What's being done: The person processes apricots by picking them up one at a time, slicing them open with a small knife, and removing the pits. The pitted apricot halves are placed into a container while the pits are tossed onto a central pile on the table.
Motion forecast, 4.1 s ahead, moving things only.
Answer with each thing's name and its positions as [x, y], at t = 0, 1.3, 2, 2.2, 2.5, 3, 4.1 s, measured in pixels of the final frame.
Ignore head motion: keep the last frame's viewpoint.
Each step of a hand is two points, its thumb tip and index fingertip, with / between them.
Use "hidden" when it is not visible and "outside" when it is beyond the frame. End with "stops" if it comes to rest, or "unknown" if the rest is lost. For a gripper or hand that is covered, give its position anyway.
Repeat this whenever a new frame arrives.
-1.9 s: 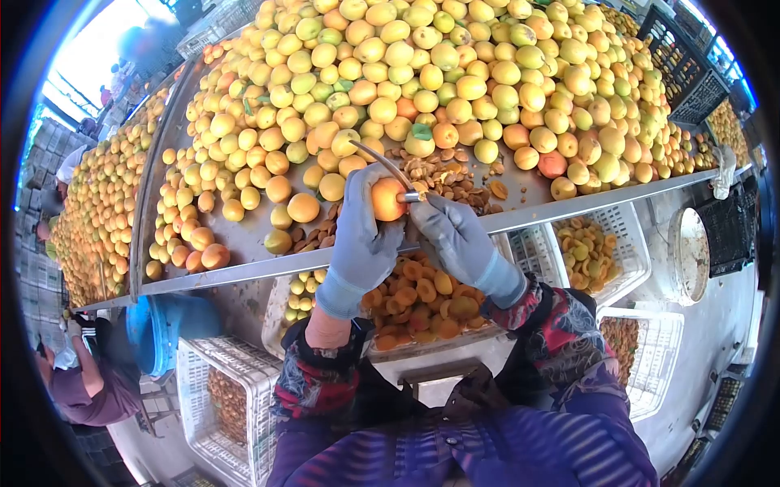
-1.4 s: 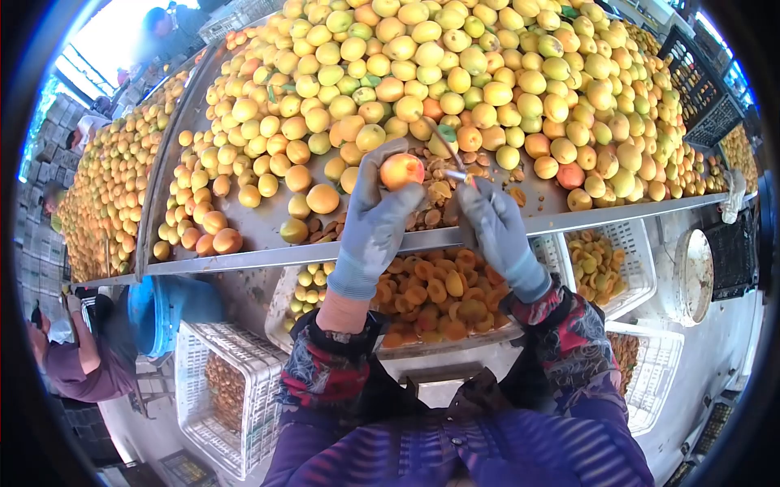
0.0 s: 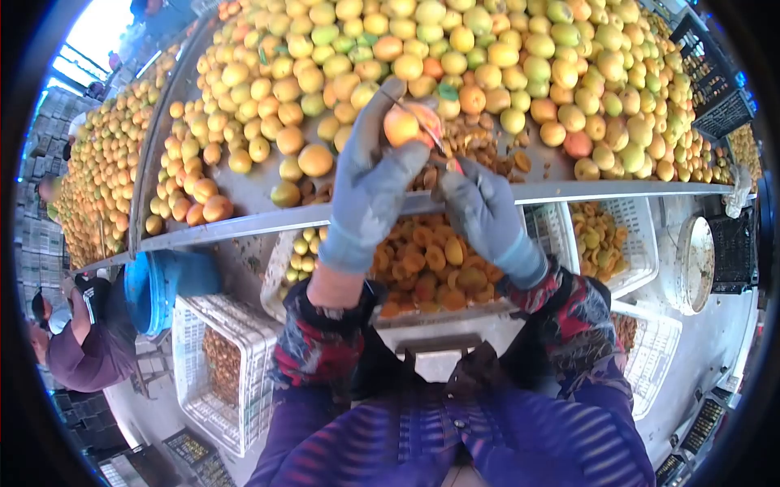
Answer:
curved knife with red handle: [447, 156] [440, 161] [447, 159] [482, 108] [482, 115] [467, 138] [478, 119]
orange apricot with red blush: [412, 127] [408, 132] [408, 128] [433, 141] [451, 147] [442, 168] [455, 167]
left hand: [423, 146]/[405, 87] [424, 147]/[406, 102] [421, 152]/[391, 96] [442, 172]/[426, 105] [456, 159]/[447, 116] [426, 143]/[440, 143] [444, 155]/[450, 135]
right hand: [446, 180]/[438, 192] [438, 184]/[439, 189] [451, 180]/[440, 195] [477, 137]/[458, 124] [464, 144]/[462, 128] [448, 159]/[452, 155] [479, 147]/[459, 147]

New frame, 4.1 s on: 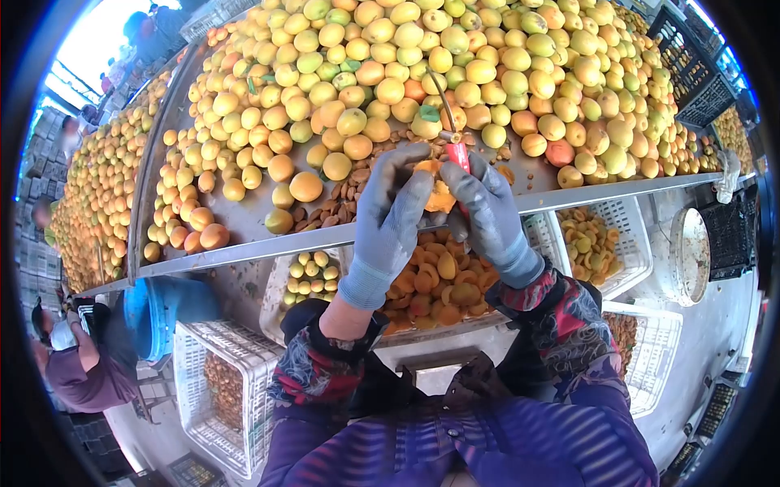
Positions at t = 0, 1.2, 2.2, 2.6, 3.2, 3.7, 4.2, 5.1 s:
curved knife with red handle: [455, 140] [450, 145] [580, 116] [570, 117] [538, 122] [528, 131] [525, 132] [531, 126]
orange apricot with red blush: [435, 187] [430, 196] [461, 200] [462, 202] [459, 198] [462, 198] [444, 212] hidden
left hand: [424, 177]/[429, 158] [417, 177]/[434, 163] [467, 220]/[473, 172] [474, 222]/[474, 178] [467, 218]/[465, 180] [469, 214]/[461, 174] [430, 182]/[446, 177] [344, 177]/[336, 151]
right hand: [456, 167]/[439, 168] [446, 180]/[442, 182] [582, 119]/[538, 134] [556, 125]/[516, 155] [549, 120]/[509, 143] [541, 124]/[506, 143] [537, 127]/[505, 144] [529, 126]/[510, 140]

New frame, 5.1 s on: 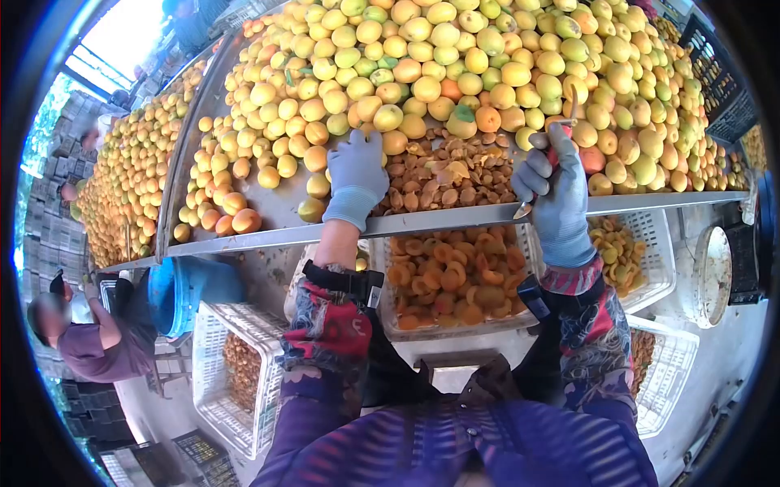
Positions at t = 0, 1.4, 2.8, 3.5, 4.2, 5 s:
curved knife with red handle: [563, 131] [442, 185] stops
yellow apricot: [375, 158] [410, 151] [416, 153] [409, 159] [415, 158] [405, 154]
left hand: [379, 171]/[372, 145] [418, 163]/[418, 124] [417, 163]/[411, 121] [436, 180]/[409, 127] [421, 176]/[416, 131] [416, 168]/[397, 122]
right hand: [561, 131]/[542, 143] [449, 203]/[439, 211] [448, 204]/[435, 201] [451, 204]/[439, 214] [456, 200]/[448, 218] [445, 202]/[444, 214]

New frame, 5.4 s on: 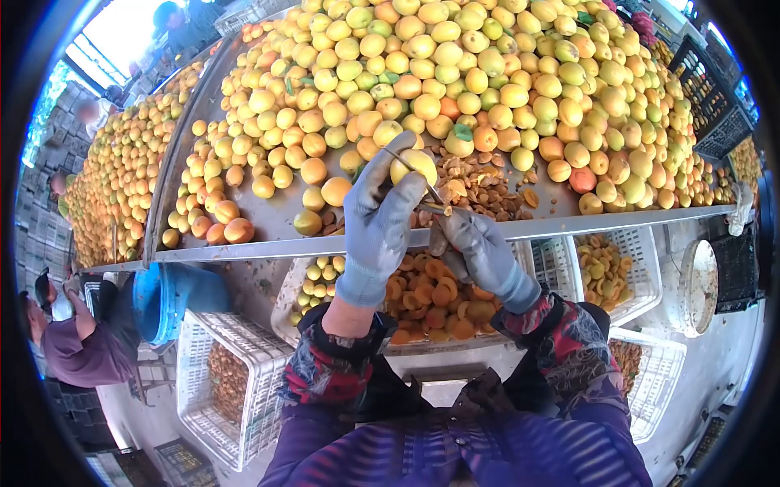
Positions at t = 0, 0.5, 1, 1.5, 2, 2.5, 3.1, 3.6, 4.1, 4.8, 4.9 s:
curved knife with red handle: [440, 203] [482, 165] [488, 176] [468, 204] [527, 160] [648, 249] [591, 145] [574, 138] [554, 146] [476, 178] [472, 195]
yellow apricot: [413, 170] [452, 185] [462, 210] [450, 223] [455, 206] [459, 194] [475, 209] [477, 209] [481, 204] [462, 211] [469, 231]
left hand: [417, 178]/[408, 139] [454, 193]/[449, 146] [449, 186]/[458, 161] [445, 190]/[456, 189] [438, 175]/[477, 183] [465, 213]/[469, 163] [483, 230]/[494, 181] [489, 229]/[493, 181] [489, 217]/[494, 180] [431, 165]/[469, 169] [450, 180]/[468, 174]
right hand: [461, 220]/[432, 236] [473, 190]/[471, 168] [468, 194]/[463, 179] [448, 220]/[460, 205] [518, 170]/[499, 175] [645, 251]/[645, 242] [566, 128]/[518, 138] [570, 132]/[517, 142] [561, 134]/[524, 144] [463, 201]/[479, 192] [465, 220]/[480, 203]

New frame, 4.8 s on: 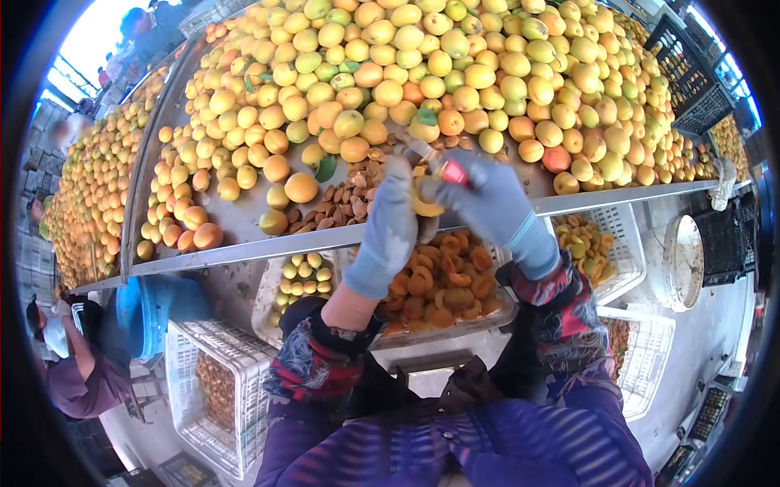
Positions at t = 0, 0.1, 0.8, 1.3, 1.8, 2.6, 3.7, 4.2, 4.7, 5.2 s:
curved knife with red handle: [439, 163] [435, 182] [650, 232] [521, 132] [439, 154] [430, 156] [438, 171] stops
yellow apricot: [425, 198] [435, 220] hidden hidden hidden hidden hidden hidden hidden hidden
pale yellow apricot: [349, 124] [349, 124] [352, 121] [386, 139] [405, 158] [405, 165] [398, 150] stops
left hand: [387, 153]/[432, 154] [410, 167]/[431, 160] [359, 134]/[345, 111] [374, 138]/[385, 106] [395, 164]/[411, 129] [410, 162]/[415, 142] [407, 171]/[399, 120] [407, 168]/[397, 121] [412, 161]/[409, 122] [416, 167]/[403, 124]
right hand: [426, 188]/[443, 177] [429, 208]/[445, 189] [634, 234]/[640, 238] [535, 144]/[495, 154] [463, 170]/[436, 180] [431, 172]/[427, 183] [459, 189]/[447, 204] [449, 189]/[441, 200] [435, 185]/[435, 197] [433, 194]/[435, 202]

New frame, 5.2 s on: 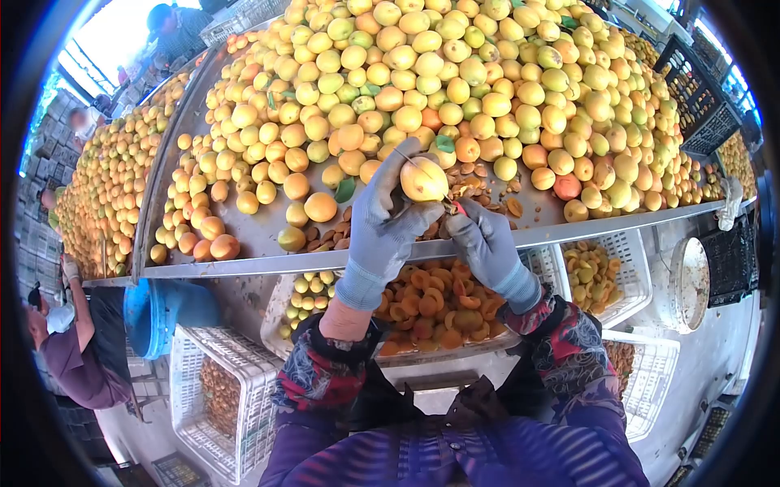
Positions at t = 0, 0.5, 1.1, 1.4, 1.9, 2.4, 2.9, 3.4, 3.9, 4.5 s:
curved knife with red handle: [453, 202] [448, 201] [447, 201] [445, 200] [445, 200] [439, 196] [478, 151] [461, 174] [519, 158] [668, 226]
pale yellow apricot: [423, 180] [416, 178] [416, 174] [414, 177] [414, 178] [414, 173] [435, 182] [438, 216] [423, 197] [440, 197]
left hand: [437, 197]/[425, 155] [436, 202]/[410, 147] [425, 191]/[411, 151] [429, 197]/[407, 151] [425, 188]/[409, 149] [422, 183]/[409, 147] [432, 189]/[425, 154] [428, 195]/[438, 177] [393, 174]/[435, 171] [444, 211]/[446, 161]
right hand: [450, 222]/[451, 229] [446, 219]/[446, 227] [450, 219]/[446, 227] [442, 221]/[444, 230] [437, 218]/[448, 221] [459, 221]/[435, 242] [473, 184]/[456, 169] [440, 196]/[441, 188] [520, 167]/[485, 196] [660, 233]/[651, 225]

